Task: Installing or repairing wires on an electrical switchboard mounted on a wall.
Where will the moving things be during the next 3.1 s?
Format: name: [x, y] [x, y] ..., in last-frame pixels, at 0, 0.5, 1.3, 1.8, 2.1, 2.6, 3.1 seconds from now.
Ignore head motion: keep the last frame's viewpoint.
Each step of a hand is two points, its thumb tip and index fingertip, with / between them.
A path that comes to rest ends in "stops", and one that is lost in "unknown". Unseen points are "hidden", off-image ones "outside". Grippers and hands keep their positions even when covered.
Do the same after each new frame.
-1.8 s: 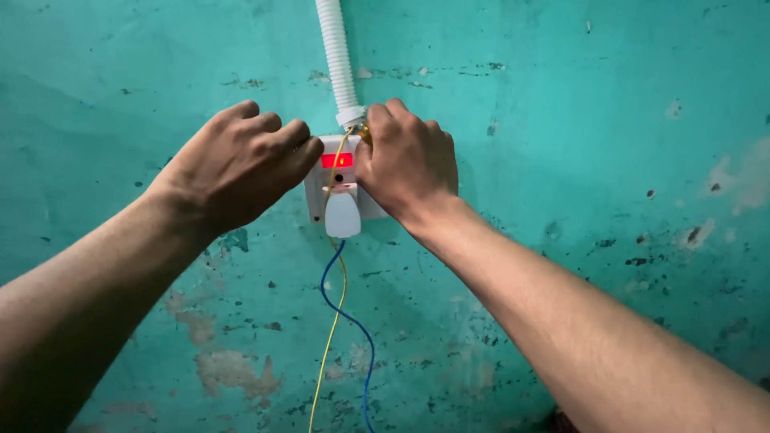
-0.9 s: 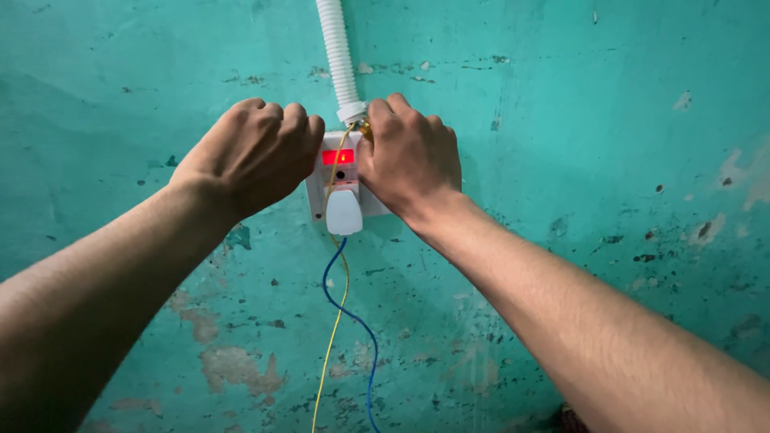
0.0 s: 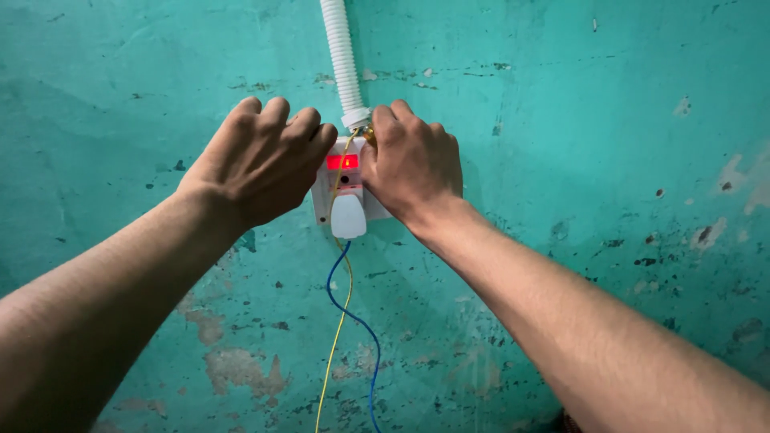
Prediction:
left hand: [308, 152]/[298, 144] [314, 158]/[296, 147] [302, 154]/[292, 146] [298, 155]/[296, 145] [297, 158]/[297, 140] [309, 151]/[290, 151] [334, 150]/[323, 140]

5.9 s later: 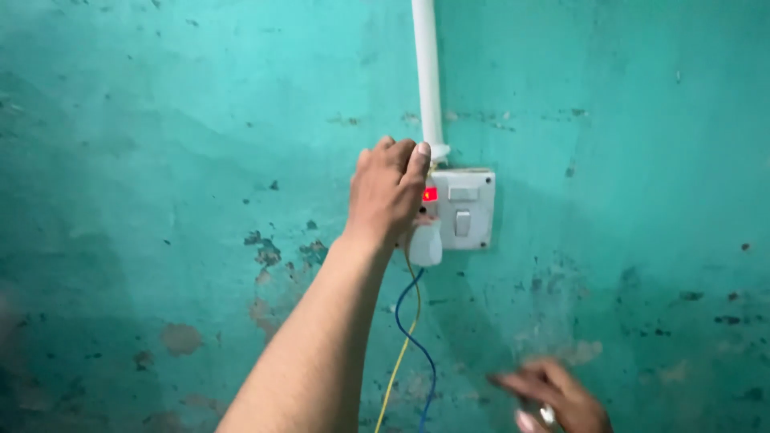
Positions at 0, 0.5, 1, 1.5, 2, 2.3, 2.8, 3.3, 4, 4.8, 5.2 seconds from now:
left hand: [422, 146]/[423, 162] [394, 126]/[408, 166] [394, 124]/[410, 167] [399, 124]/[414, 166] [402, 123]/[414, 165] [402, 123]/[415, 167] [392, 122]/[414, 168] [405, 132]/[419, 182] [425, 211]/[421, 156] [416, 207]/[420, 160] [424, 205]/[418, 159]

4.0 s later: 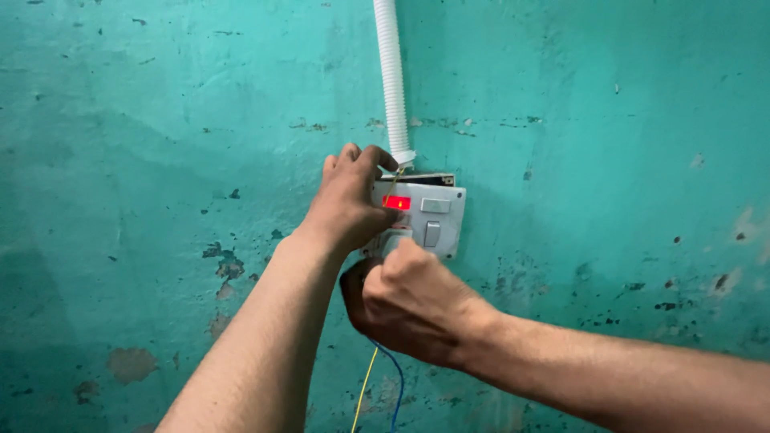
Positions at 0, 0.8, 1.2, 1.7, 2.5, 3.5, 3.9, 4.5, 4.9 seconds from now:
left hand: [394, 220]/[390, 168] [386, 217]/[388, 172] [394, 215]/[387, 171] [398, 211]/[388, 171] [396, 211]/[388, 181] [405, 207]/[391, 172] stops
right hand: [379, 295]/[390, 302] [389, 303]/[402, 308] [372, 309]/[389, 310] [377, 313]/[396, 318] [370, 307]/[378, 306] [372, 298]/[382, 286] [376, 306]/[388, 303] [385, 309]/[399, 306] [379, 304]/[390, 298]

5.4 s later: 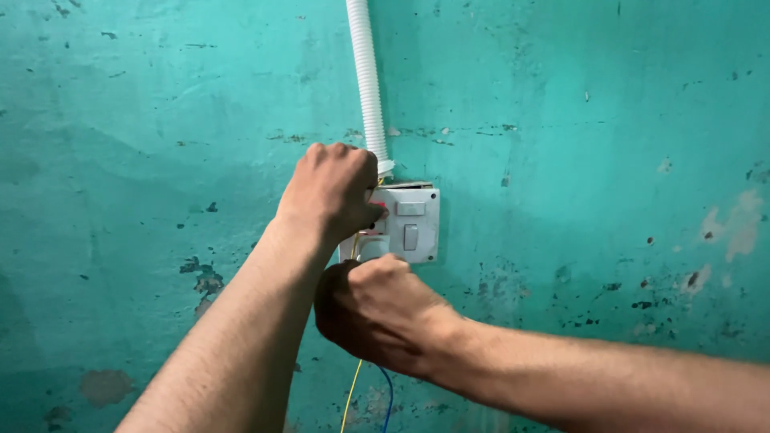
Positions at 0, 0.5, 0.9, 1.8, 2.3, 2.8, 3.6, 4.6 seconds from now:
right hand: [362, 312]/[367, 310] [360, 319]/[368, 318] [358, 310]/[369, 305] [365, 312]/[373, 320] [361, 320]/[377, 324] [350, 312]/[347, 293] [348, 318]/[347, 296] [356, 310]/[361, 299]

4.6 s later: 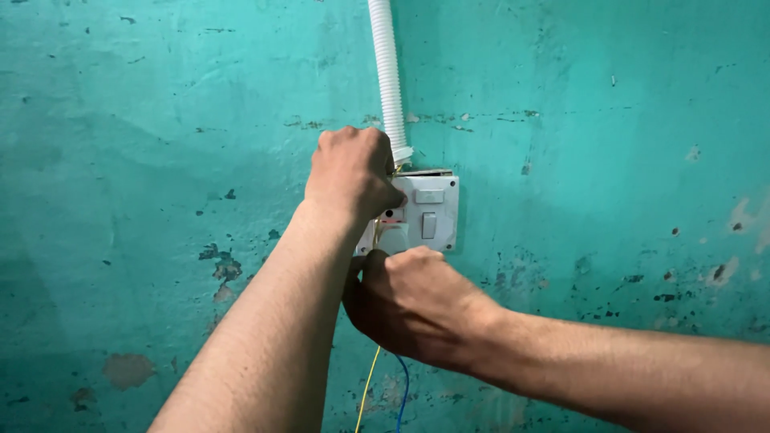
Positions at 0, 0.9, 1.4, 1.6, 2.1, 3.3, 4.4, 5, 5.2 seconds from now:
yellow-handled tester screwdriver: hidden hidden hidden hidden hidden [430, 204] [398, 181] stops
left hand: [392, 201]/[383, 174] [394, 204]/[382, 169] [395, 205]/[382, 175] [395, 206]/[383, 176] [393, 205]/[381, 176] [393, 197]/[381, 169] [370, 260]/[364, 238] [365, 254]/[361, 252] [362, 259]/[360, 261]
right hand: [374, 298]/[379, 287] [386, 301]/[395, 298] [378, 301]/[382, 287] [376, 300]/[379, 284] [382, 304]/[394, 295] [423, 224]/[425, 165] [414, 202]/[414, 177] stops

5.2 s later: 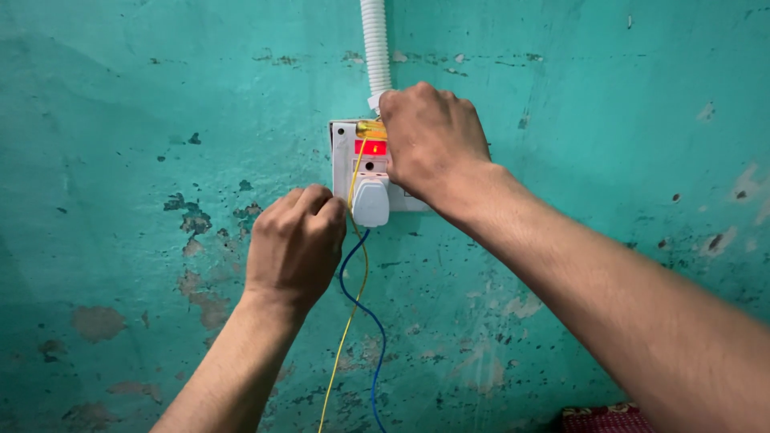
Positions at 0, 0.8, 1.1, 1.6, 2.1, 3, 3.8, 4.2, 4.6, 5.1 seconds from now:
white switchboard faceplate: [384, 166] [383, 166] [384, 168] [382, 173] [405, 173] [390, 178] stops
yellow-handled tester screwdriver: [378, 130] [374, 130] [373, 158] [388, 158] [331, 157] hidden [350, 225] hidden hidden hidden
left hand: [336, 215]/[333, 217] [341, 205]/[331, 212] [341, 204]/[331, 213] [337, 205]/[329, 206] [323, 225]/[338, 204] [352, 179]/[342, 124] [345, 173]/[342, 119] [346, 174]/[341, 118] [335, 166]/[344, 117] [336, 170]/[343, 121]
right hand: [394, 148]/[399, 127] [392, 141]/[395, 125] [397, 147]/[395, 136] [402, 174]/[404, 126] [304, 175]/[354, 194] [363, 259]/[368, 254] [354, 242]/[357, 222] [352, 245]/[362, 232] [353, 255]/[356, 255] [334, 247]/[348, 246]

